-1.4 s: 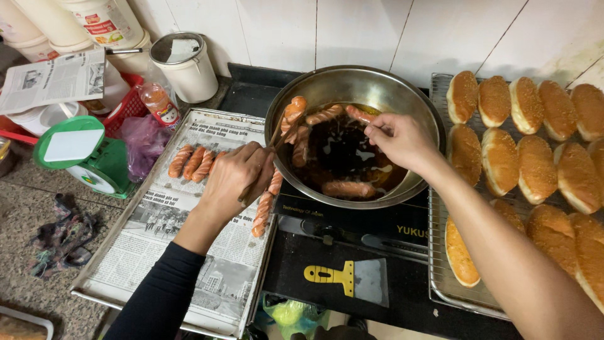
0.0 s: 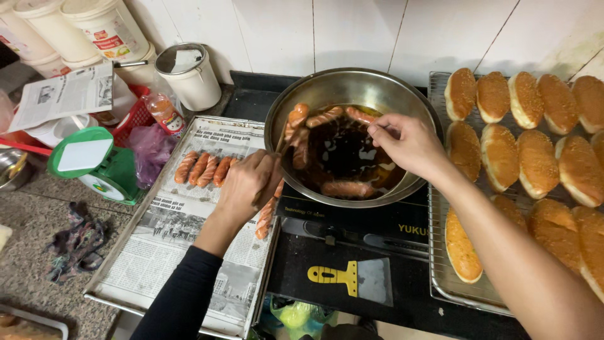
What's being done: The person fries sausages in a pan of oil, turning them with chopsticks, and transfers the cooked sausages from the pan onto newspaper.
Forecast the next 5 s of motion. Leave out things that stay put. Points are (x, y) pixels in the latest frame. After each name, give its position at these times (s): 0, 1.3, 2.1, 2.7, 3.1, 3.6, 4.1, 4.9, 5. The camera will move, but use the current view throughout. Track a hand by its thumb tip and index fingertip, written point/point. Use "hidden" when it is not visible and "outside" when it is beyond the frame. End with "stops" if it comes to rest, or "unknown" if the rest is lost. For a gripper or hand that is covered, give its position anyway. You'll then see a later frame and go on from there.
wooden chopsticks: (275, 159) (174, 202) (208, 199) (281, 138) (355, 168) (351, 144) (345, 139) (280, 141) (271, 147)
scored fried sausage: (294, 120) (218, 180) (243, 212) (250, 218) stops
scored fried sausage: (347, 189) (347, 189) (347, 189) (347, 189) (347, 189) (346, 175) (340, 168) (317, 119) (309, 117)
left hand: (279, 166)/(273, 164) (175, 191)/(174, 195) (211, 188)/(212, 197) (292, 141)/(297, 141) (371, 173)/(363, 170) (366, 149)/(353, 144) (354, 138)/(342, 140) (281, 132)/(270, 144) (272, 140)/(267, 151)
right hand: (371, 132)/(372, 134) (300, 134)/(300, 129) (331, 144)/(333, 142) (403, 135)/(404, 139) (438, 138)/(436, 143) (435, 131)/(434, 136) (435, 133)/(434, 138) (397, 125)/(396, 129) (387, 124)/(387, 128)

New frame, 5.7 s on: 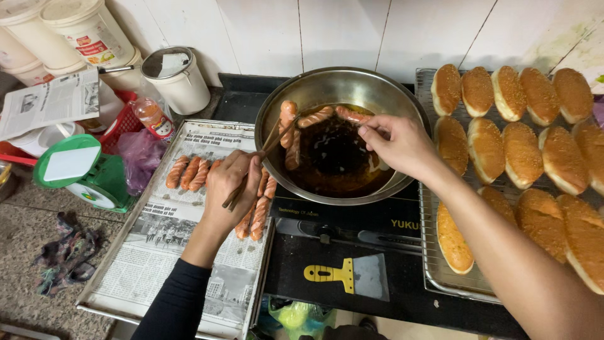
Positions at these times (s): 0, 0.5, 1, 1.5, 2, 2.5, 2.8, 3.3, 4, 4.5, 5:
wooden chopsticks: (261, 158) (259, 160) (257, 162) (261, 164) (261, 163) (262, 163) (263, 163) (260, 163) (266, 163) (176, 195) (209, 207)
scored fried sausage: (287, 123) (282, 125) (280, 129) (287, 128) (279, 133) (288, 126) (288, 124) (282, 124) (283, 123) (209, 153) (226, 214)
left hand: (258, 158)/(261, 156) (254, 162)/(258, 159) (253, 163)/(257, 162) (261, 160)/(264, 159) (267, 161)/(260, 169) (265, 160)/(264, 165) (266, 160)/(264, 163) (263, 161)/(263, 160) (268, 166)/(266, 164) (170, 183)/(175, 185) (211, 194)/(207, 208)
right hand: (362, 133)/(362, 133) (358, 135)/(359, 138) (356, 136)/(357, 137) (359, 133)/(360, 133) (361, 136)/(362, 138) (362, 139)/(363, 140) (359, 139)/(360, 140) (355, 141)/(357, 141) (348, 142)/(349, 143) (269, 194)/(272, 191) (247, 290)/(244, 274)

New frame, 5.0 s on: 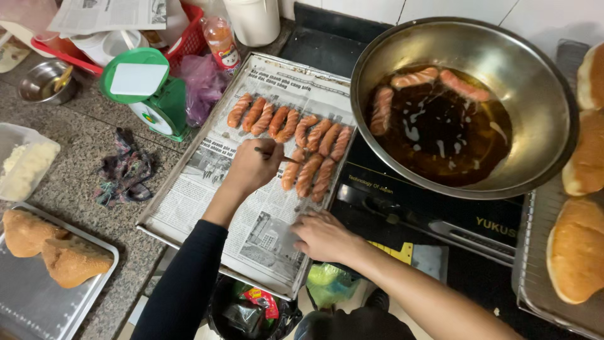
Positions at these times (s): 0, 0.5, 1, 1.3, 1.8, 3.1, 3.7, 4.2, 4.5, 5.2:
wooden chopsticks: (278, 157) (265, 168) (327, 87) (484, 72) hidden (468, 59) (379, 74) (371, 83) (371, 87) (376, 95)
scored fried sausage: (464, 86) (464, 86) (464, 86) (464, 86) (470, 85) (513, 33) (425, 47) (419, 55) (419, 59) (419, 66)
left hand: (284, 144)/(276, 157) (268, 157)/(267, 170) (346, 75)/(336, 84) (513, 80)/(486, 80) (457, 123)/(436, 112) (465, 66)/(454, 69) (384, 68)/(368, 79) (378, 74)/(366, 84) (379, 79)/(367, 88) (379, 92)/(363, 104)
right hand: (297, 247)/(294, 231) (294, 242)/(292, 224) (451, 139)/(444, 124) (568, 128)/(561, 116) (597, 131)/(590, 123) (575, 115)/(566, 107) (501, 108)/(495, 99) (491, 110)/(485, 102) (493, 110)/(487, 102) (490, 115)/(484, 105)

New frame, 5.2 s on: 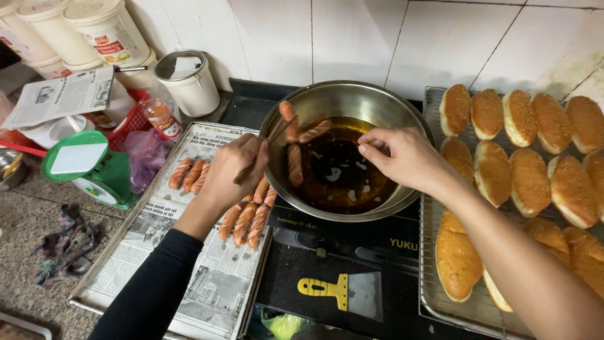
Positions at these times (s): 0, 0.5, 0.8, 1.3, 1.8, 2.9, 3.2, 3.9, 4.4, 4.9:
wooden chopsticks: (264, 146) (260, 153) (250, 153) (143, 205) (200, 198) (237, 113) (322, 111) (317, 110) (313, 110) (264, 140)
scored fried sausage: (289, 121) (287, 117) (276, 111) (180, 196) (211, 217) (217, 217) stops
scored fried sausage: (314, 130) (314, 130) (314, 130) (314, 130) (314, 130) (314, 130) (314, 130) (306, 135) (320, 112) (296, 106)
left hand: (264, 144)/(256, 154) (264, 150)/(256, 160) (253, 150)/(252, 153) (143, 194)/(137, 205) (200, 187)/(196, 199) (247, 107)/(245, 112) (335, 110)/(327, 110) (337, 115)/(320, 121) (325, 112)/(315, 116) (266, 137)/(264, 138)
right hand: (358, 150)/(358, 142) (360, 152)/(361, 145) (356, 143)/(357, 142) (235, 219)/(236, 210) (238, 251)/(239, 239) (359, 123)/(362, 118) (396, 137)/(395, 134) (405, 148)/(403, 144) (396, 142)/(395, 139) (364, 144)/(362, 141)

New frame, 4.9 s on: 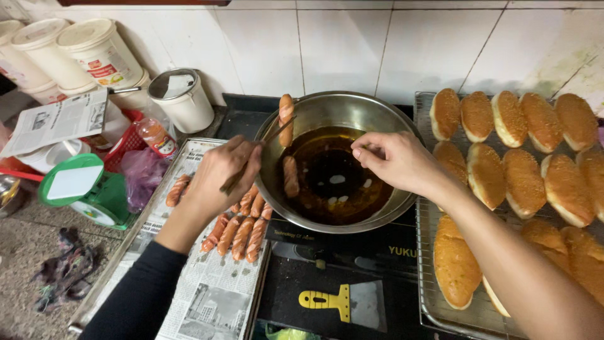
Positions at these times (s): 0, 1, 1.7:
wooden chopsticks: (256, 156) (246, 188) (249, 188)
scored fried sausage: (286, 120) (267, 144) (269, 146)
left hand: (256, 153)/(255, 153) (246, 194)/(247, 183) (251, 194)/(250, 186)
right hand: (355, 154)/(353, 150) (331, 165)/(332, 163) (339, 164)/(341, 163)

